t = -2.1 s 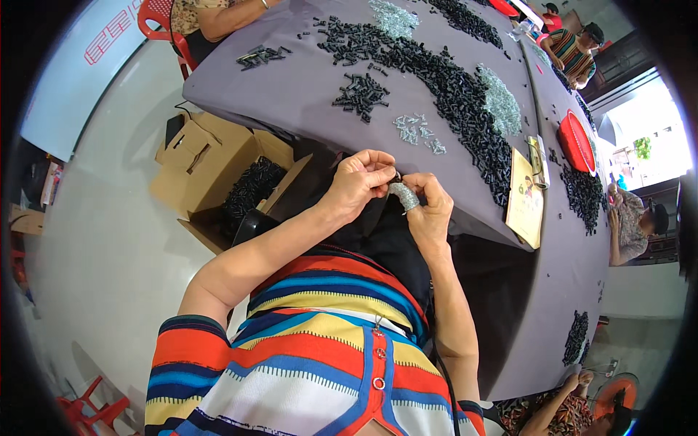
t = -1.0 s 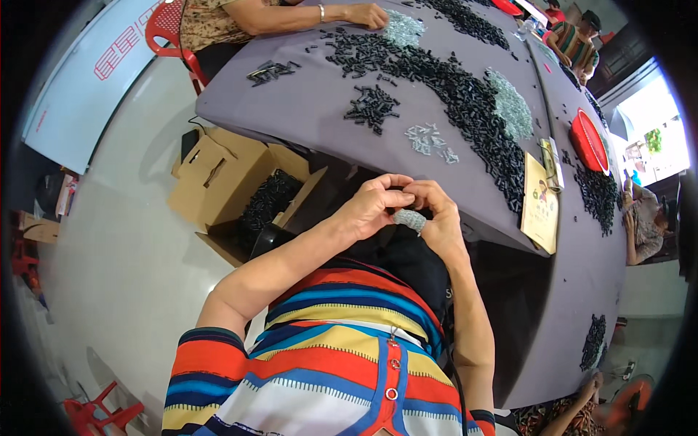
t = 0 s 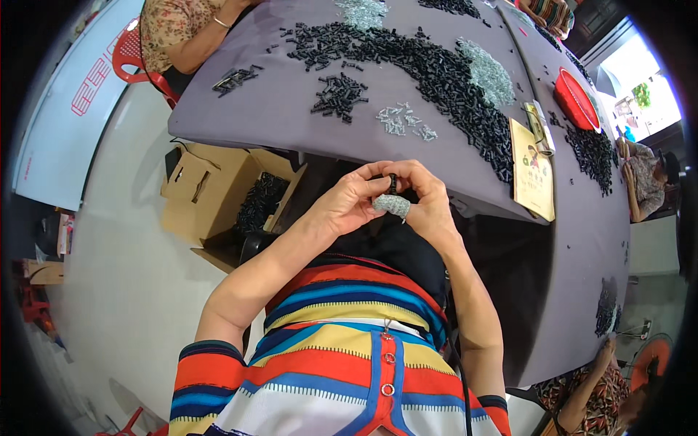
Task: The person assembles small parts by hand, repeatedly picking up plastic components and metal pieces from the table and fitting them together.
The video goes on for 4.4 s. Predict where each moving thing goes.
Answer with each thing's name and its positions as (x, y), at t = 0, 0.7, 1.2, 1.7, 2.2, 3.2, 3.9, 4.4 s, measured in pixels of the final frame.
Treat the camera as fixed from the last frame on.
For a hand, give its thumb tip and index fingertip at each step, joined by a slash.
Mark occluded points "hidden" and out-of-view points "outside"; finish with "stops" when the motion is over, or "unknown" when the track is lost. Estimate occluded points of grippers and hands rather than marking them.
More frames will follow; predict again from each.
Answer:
left hand: (390, 178)/(399, 168) (387, 179)/(394, 167) (379, 178)/(387, 166) (321, 162)/(321, 167) (336, 202)/(339, 153) (297, 416)/(261, 373) (392, 223)/(407, 200) (381, 222)/(390, 208)
right hand: (381, 203)/(388, 173) (389, 195)/(393, 176) (381, 195)/(388, 178) (425, 168)/(426, 161) (430, 170)/(428, 163) (429, 172)/(428, 164) (452, 157)/(444, 141) (448, 148)/(439, 139)

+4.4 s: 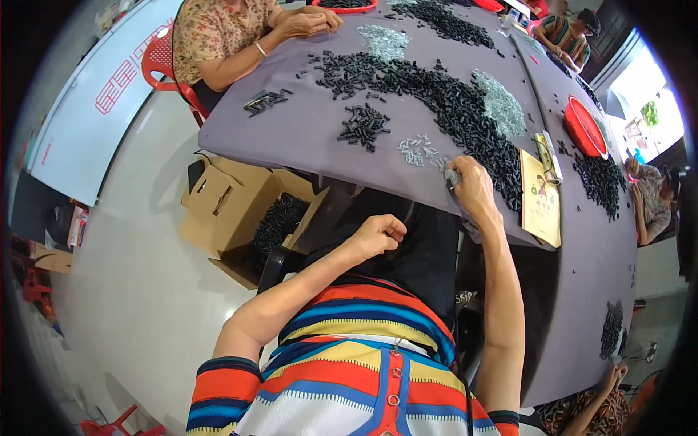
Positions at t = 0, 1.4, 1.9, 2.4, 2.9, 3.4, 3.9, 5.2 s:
small black plastic part: hidden hidden hidden hidden (390, 196) (396, 198) (395, 208) (370, 175)
left hand: (395, 245)/(404, 232) (377, 159)/(380, 151) (349, 106)/(352, 102) (351, 102)/(356, 99) (386, 196)/(393, 189) (391, 203)/(396, 191) (391, 210)/(396, 202) (361, 171)/(366, 170)
right hand: (460, 176)/(452, 167) (457, 185)/(456, 172) (457, 188)/(454, 174) (456, 189)/(453, 176) (450, 190)/(445, 176) (411, 203)/(408, 191) (413, 211)/(405, 201) (395, 169)/(386, 157)

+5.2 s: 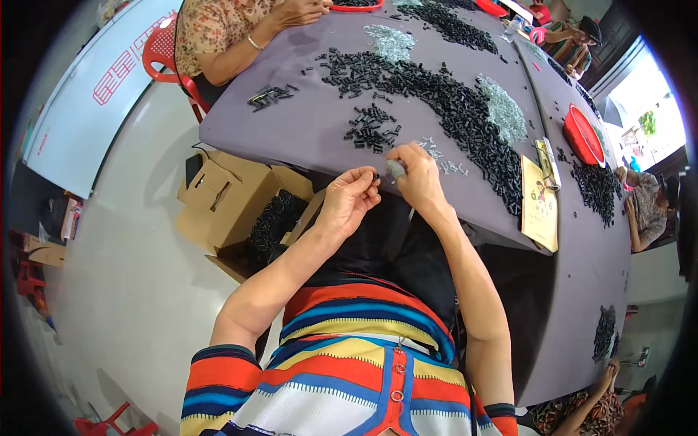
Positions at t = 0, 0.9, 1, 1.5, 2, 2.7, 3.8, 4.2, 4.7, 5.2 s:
small black plastic part: (376, 175) (380, 177) (381, 178) (397, 196) (401, 205) stops
left hand: (367, 172)/(373, 171) (372, 172)/(376, 172) (372, 173)/(376, 172) (390, 190)/(395, 191) (395, 196)/(401, 197) (395, 199)/(400, 191) (396, 199)/(400, 191) (396, 199)/(400, 195) (397, 200)/(401, 193) (398, 204)/(404, 199)
right hand: (400, 171)/(392, 158) (387, 159)/(380, 144) (396, 165)/(386, 147) (411, 213)/(413, 205) (421, 222)/(412, 207) (421, 223)/(415, 210) (421, 225)/(415, 208) (421, 226)/(414, 212) (423, 228)/(417, 211) (426, 229)/(415, 216)

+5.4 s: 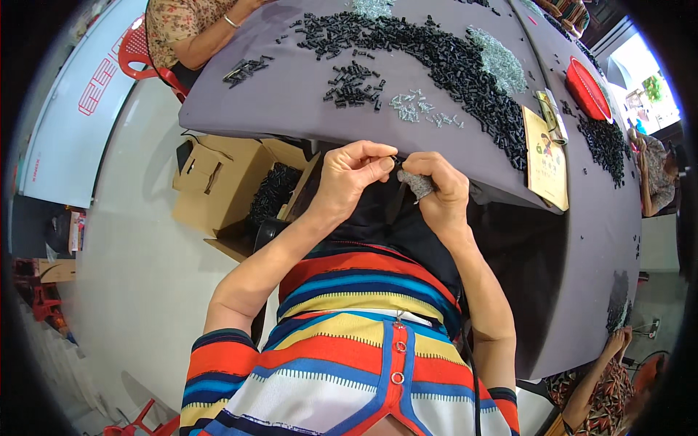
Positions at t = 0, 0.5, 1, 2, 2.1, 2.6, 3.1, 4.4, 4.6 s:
small black plastic part: (397, 161) (398, 163) (400, 165) (394, 168) (396, 172) (399, 176) (400, 181) hidden hidden
left hand: (390, 162)/(395, 154) (390, 162)/(392, 153) (392, 168)/(396, 160) (385, 163)/(388, 147) (387, 165)/(389, 148) (390, 168)/(395, 151) (389, 173)/(395, 158) (285, 159)/(284, 154) (290, 155)/(288, 151)
right hand: (419, 185)/(409, 168) (407, 176)/(411, 165) (417, 180)/(415, 166) (396, 183)/(401, 160) (394, 188)/(397, 162) (386, 192)/(396, 169) (390, 191)/(396, 175) (437, 128)/(437, 124) (448, 141)/(445, 129)

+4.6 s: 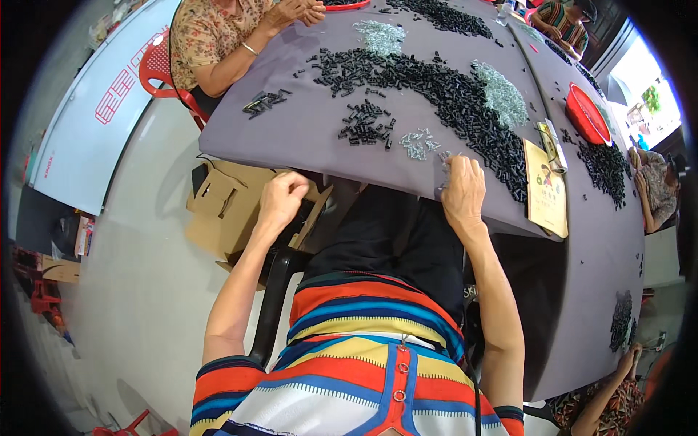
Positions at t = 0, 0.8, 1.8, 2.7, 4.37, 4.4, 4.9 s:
small black plastic part: hidden hidden (401, 192) (401, 194) (397, 192) (396, 191) (381, 169)
left hand: (305, 187)/(304, 183) (389, 147)/(381, 144) (397, 195)/(401, 188) (394, 187)/(396, 183) (394, 189)/(396, 181) (392, 187)/(394, 179) (382, 171)/(384, 164)
right hand: (454, 177)/(451, 166) (455, 184)/(450, 173) (421, 209)/(412, 190) (416, 211)/(411, 193) (410, 209)/(400, 185) (411, 204)/(401, 182) (408, 130)/(396, 123)

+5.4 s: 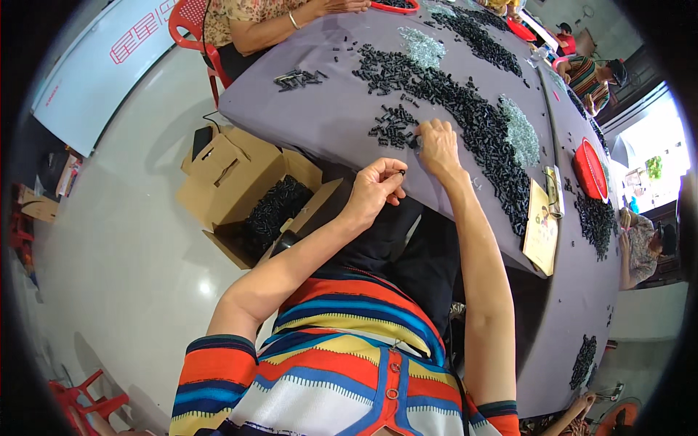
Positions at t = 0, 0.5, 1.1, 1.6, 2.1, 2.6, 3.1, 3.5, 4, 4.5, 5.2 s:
small black plastic part: (402, 172) (413, 189) (420, 204) (419, 203) (421, 202) (423, 206) (416, 206) (421, 215) (421, 221) (422, 221) hidden
left hand: (402, 175)/(406, 170) (408, 187)/(414, 182) (414, 198)/(420, 196) (414, 198)/(419, 191) (417, 201)/(419, 194) (420, 205)/(424, 199) (413, 196)/(415, 187) (418, 206)/(419, 188) (418, 212)/(423, 201) (418, 212)/(425, 201) (411, 196)/(410, 194)
right hand: (425, 140)/(421, 133) (435, 208)/(432, 194) (428, 223)/(427, 206) (424, 220)/(424, 208) (424, 223)/(425, 208) (425, 220)/(424, 210) (413, 220)/(421, 202) (415, 226)/(422, 207) (409, 228)/(419, 216) (407, 226)/(418, 213) (487, 206)/(484, 191)

